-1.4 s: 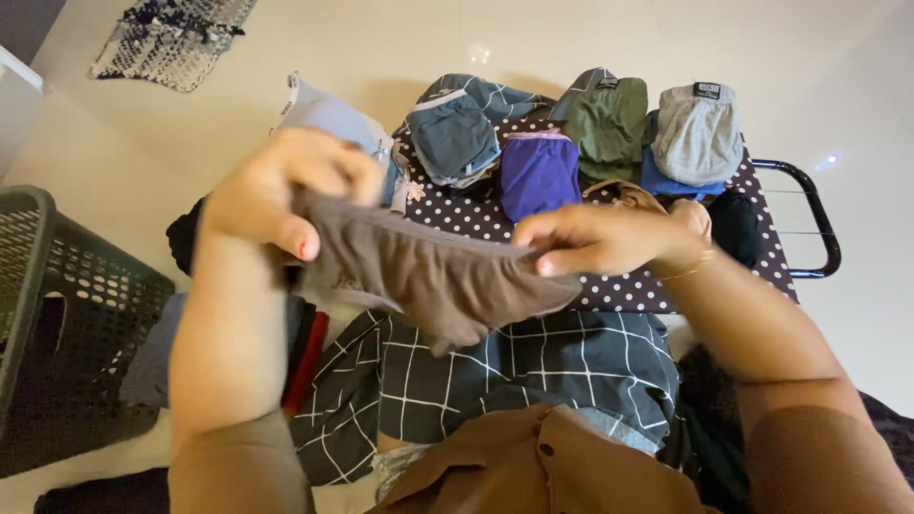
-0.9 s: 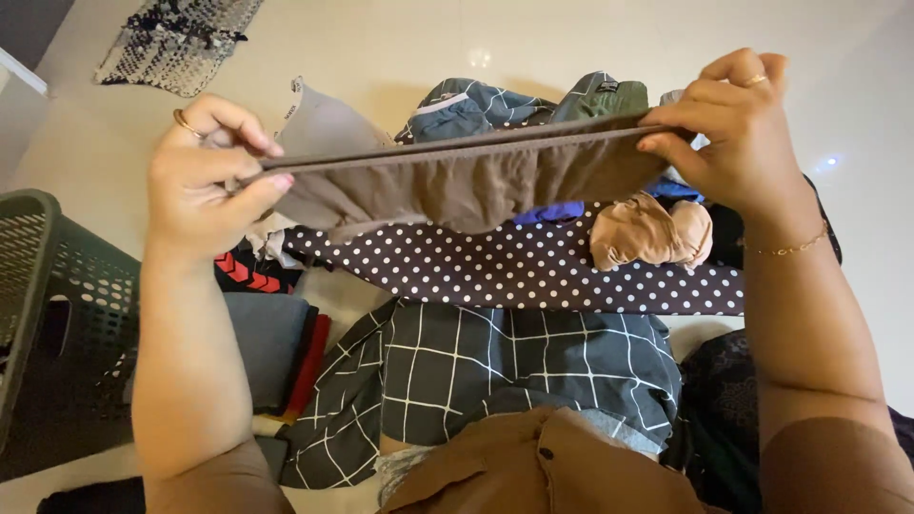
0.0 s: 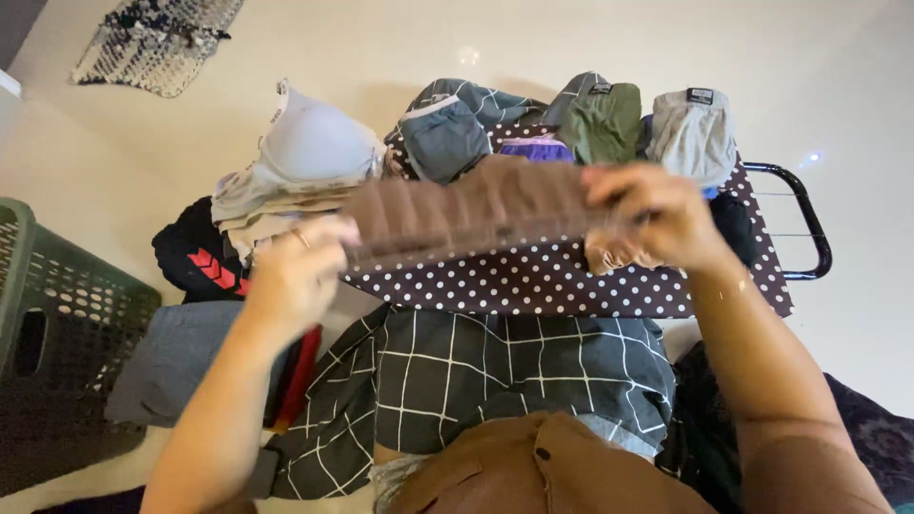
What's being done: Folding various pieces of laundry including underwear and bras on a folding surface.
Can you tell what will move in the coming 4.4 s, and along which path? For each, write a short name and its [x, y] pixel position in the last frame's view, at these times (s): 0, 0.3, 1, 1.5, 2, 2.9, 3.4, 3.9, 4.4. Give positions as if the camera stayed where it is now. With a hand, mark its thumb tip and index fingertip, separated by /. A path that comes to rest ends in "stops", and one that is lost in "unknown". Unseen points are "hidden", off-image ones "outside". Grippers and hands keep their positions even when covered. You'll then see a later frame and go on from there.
brown underwear: [471, 211] [471, 293] [472, 260] [463, 271] [511, 230] [531, 144] [526, 146] [520, 147] [515, 148]
left hand: [335, 261]/[332, 266] [359, 331]/[362, 329] [486, 243]/[466, 211] [483, 228]/[464, 204] [511, 220]/[465, 184] [549, 153]/[519, 117] [540, 158]/[522, 113] [527, 180]/[511, 114] [534, 217]/[502, 143]
right hand: [603, 230]/[615, 221] [581, 310]/[579, 302] [516, 240]/[529, 237] [493, 236]/[477, 236] [522, 214]/[511, 200] [549, 143]/[557, 120] [512, 155]/[528, 119] [507, 142]/[520, 116] [498, 163]/[526, 122]

